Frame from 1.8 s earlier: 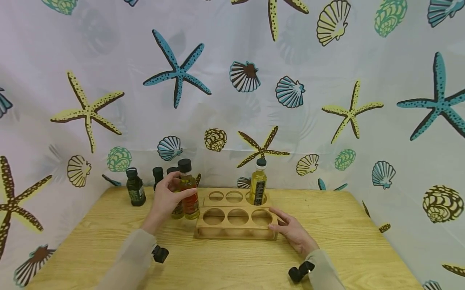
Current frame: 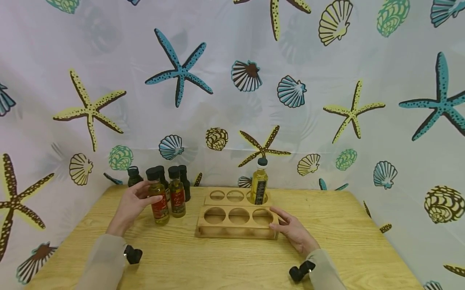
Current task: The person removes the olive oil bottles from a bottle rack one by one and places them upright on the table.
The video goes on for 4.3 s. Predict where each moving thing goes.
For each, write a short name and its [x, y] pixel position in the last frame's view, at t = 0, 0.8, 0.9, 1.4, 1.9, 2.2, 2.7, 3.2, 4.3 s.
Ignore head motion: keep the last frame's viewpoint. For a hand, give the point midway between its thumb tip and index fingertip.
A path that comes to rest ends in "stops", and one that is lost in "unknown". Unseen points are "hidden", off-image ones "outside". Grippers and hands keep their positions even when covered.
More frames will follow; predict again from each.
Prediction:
left hand: [156, 183] [153, 182] [153, 182] [153, 182] [154, 182] [152, 182] [145, 174] [148, 173] [184, 186]

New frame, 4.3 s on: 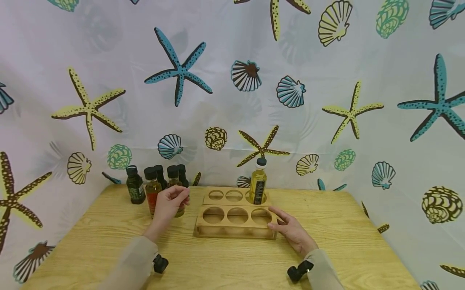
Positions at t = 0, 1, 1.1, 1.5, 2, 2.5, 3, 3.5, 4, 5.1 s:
left hand: [182, 185] [201, 187] [204, 188] [211, 187] [217, 187] [221, 185] [226, 182] [229, 180] [235, 177] [242, 172]

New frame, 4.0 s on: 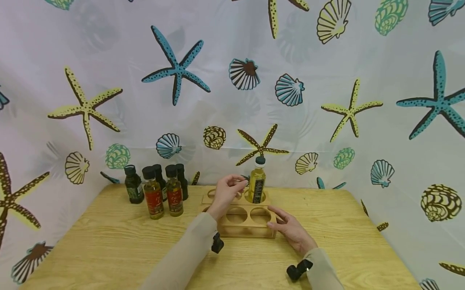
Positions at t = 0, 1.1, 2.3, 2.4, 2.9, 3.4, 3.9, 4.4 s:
black-labeled yellow olive oil bottle: [257, 183] [257, 183] [257, 183] [257, 183] [257, 183] [255, 182] [251, 177] [247, 173]
left hand: [233, 177] [241, 171] [243, 171] [243, 172] [242, 173] [240, 170] [235, 165] [232, 160]

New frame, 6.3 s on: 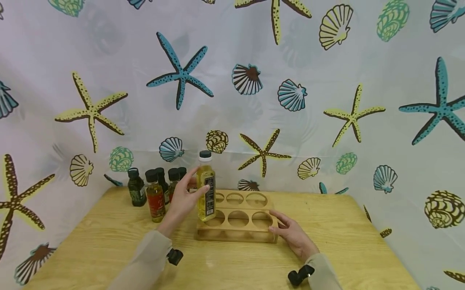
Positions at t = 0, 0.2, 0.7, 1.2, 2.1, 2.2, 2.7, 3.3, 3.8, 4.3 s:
black-labeled yellow olive oil bottle: [206, 190] [200, 192] [192, 198] [181, 200] [162, 205] [160, 206] [150, 209] [138, 207] [132, 206] [129, 201]
left hand: [196, 171] [190, 173] [182, 180] [172, 182] [154, 189] [152, 189] [141, 189] [132, 189] [128, 188] [125, 183]

